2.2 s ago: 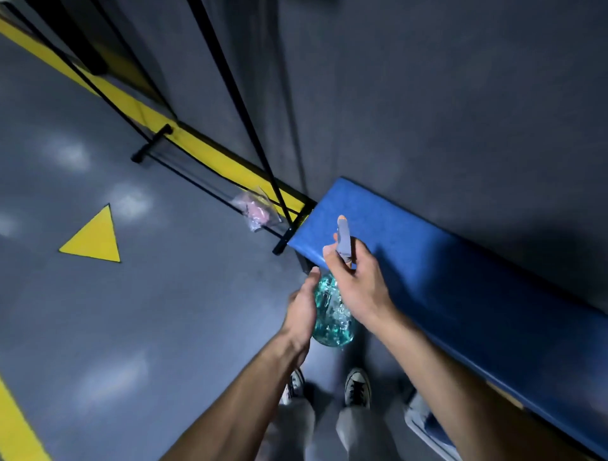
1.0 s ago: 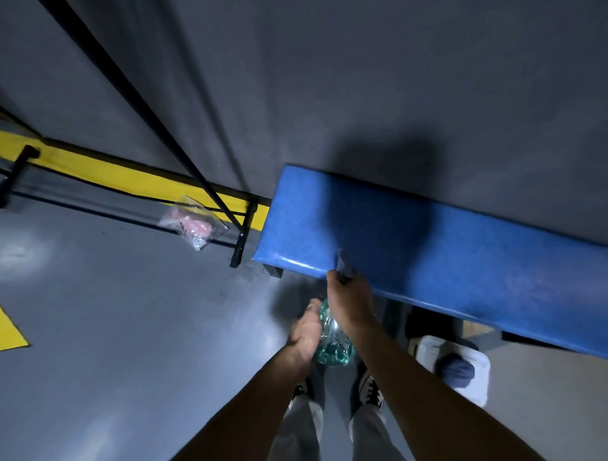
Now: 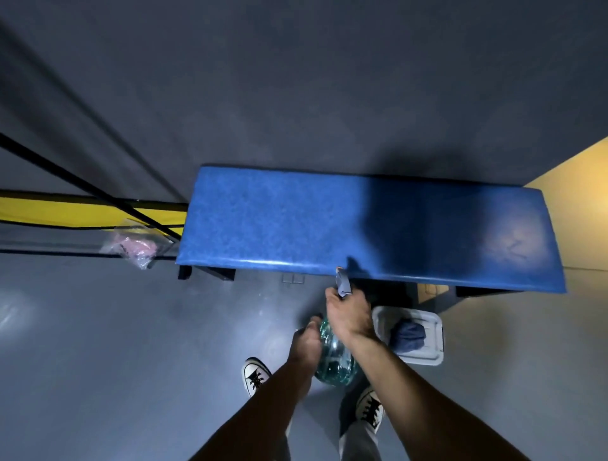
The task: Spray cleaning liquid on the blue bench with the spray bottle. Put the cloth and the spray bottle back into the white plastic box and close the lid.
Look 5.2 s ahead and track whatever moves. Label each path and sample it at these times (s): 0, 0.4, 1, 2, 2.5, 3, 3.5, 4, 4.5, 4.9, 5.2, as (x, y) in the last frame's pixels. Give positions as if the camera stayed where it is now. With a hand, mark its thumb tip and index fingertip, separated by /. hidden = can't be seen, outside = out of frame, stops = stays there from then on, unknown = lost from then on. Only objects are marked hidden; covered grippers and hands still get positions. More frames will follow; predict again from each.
green translucent spray bottle: (336, 350) (391, 344) (472, 347) (567, 371) (576, 377) (579, 362) (489, 349) (455, 348) (458, 353) stops
blue cloth: (408, 336) (408, 336) (408, 336) (408, 336) (408, 336) (408, 336) (408, 336) (408, 332) (419, 362) (397, 380) (395, 376)
left hand: (317, 319)/(335, 333) (375, 303)/(387, 324) (450, 310)/(453, 324) (547, 332)/(563, 349) (557, 339)/(549, 355) (536, 349)/(532, 354) (439, 340)/(441, 342) (412, 337)/(405, 326) (422, 364)/(422, 358) (405, 379)/(399, 376) (401, 374)/(399, 370)
right hand: (333, 289)/(331, 301) (394, 286)/(390, 293) (476, 291)/(474, 308) (583, 310)/(568, 321) (606, 316)/(590, 330) (592, 355)/(583, 352) (496, 353)/(495, 356) (459, 349)/(460, 351) (461, 362)/(461, 362) (440, 361)/(440, 361) (443, 357)/(443, 357)

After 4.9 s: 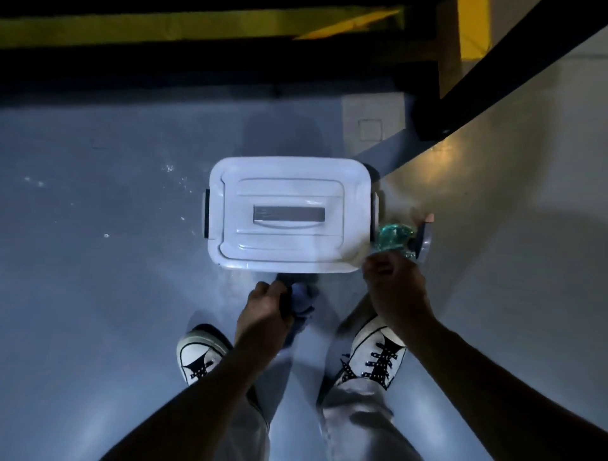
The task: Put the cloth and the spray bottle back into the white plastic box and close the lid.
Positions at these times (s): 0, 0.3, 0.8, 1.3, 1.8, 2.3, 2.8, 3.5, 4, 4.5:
green translucent spray bottle: (402, 240) (402, 240) (402, 240) (402, 240) (402, 240) (402, 240) (402, 240) (433, 254) (385, 229) (315, 215)
blue cloth: (296, 304) (287, 299) (285, 307) (285, 307) (285, 307) (285, 307) (296, 291) (303, 320) (263, 204) (263, 216)
white plastic lid with grey handle: (289, 215) (289, 215) (298, 218) (289, 219) (347, 339) (401, 322) stops
left hand: (292, 304)/(284, 300) (274, 298)/(272, 290) (230, 210)/(219, 198) (207, 202)/(206, 194) (269, 325)/(271, 320) (349, 331)/(356, 319) (307, 311)/(296, 281) (293, 327)/(298, 309) (242, 202)/(239, 180) (247, 228)/(252, 224)
right hand: (366, 262)/(366, 263) (370, 252)/(370, 254) (347, 213)/(364, 205) (364, 221)/(358, 226) (433, 357)/(430, 370) (458, 333)/(458, 338) (391, 269)/(411, 250) (419, 265)/(441, 253) (369, 248)/(397, 226) (304, 229)/(316, 201)

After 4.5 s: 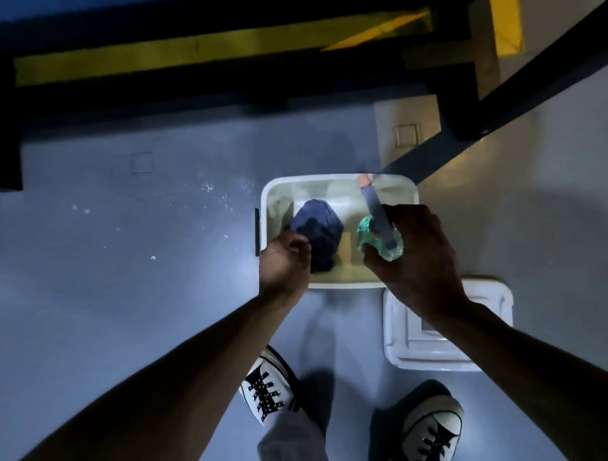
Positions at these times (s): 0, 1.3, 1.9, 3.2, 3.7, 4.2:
green translucent spray bottle: (380, 235) (369, 247) (369, 247) hidden hidden hidden
blue cloth: (315, 234) (333, 251) (333, 251) hidden hidden hidden
white plastic lid with grey handle: (447, 325) (454, 329) (453, 333) (342, 230) stops
left hand: (304, 248)/(309, 244) (402, 334)/(391, 324) (405, 340)/(395, 329) (273, 254)/(276, 252) (280, 219)/(260, 229) (280, 215)/(263, 233)
right hand: (370, 249)/(380, 221) (507, 333)/(517, 330) (514, 335)/(515, 338) (406, 254)/(411, 237) (396, 223)/(413, 229) (389, 217)/(418, 236)

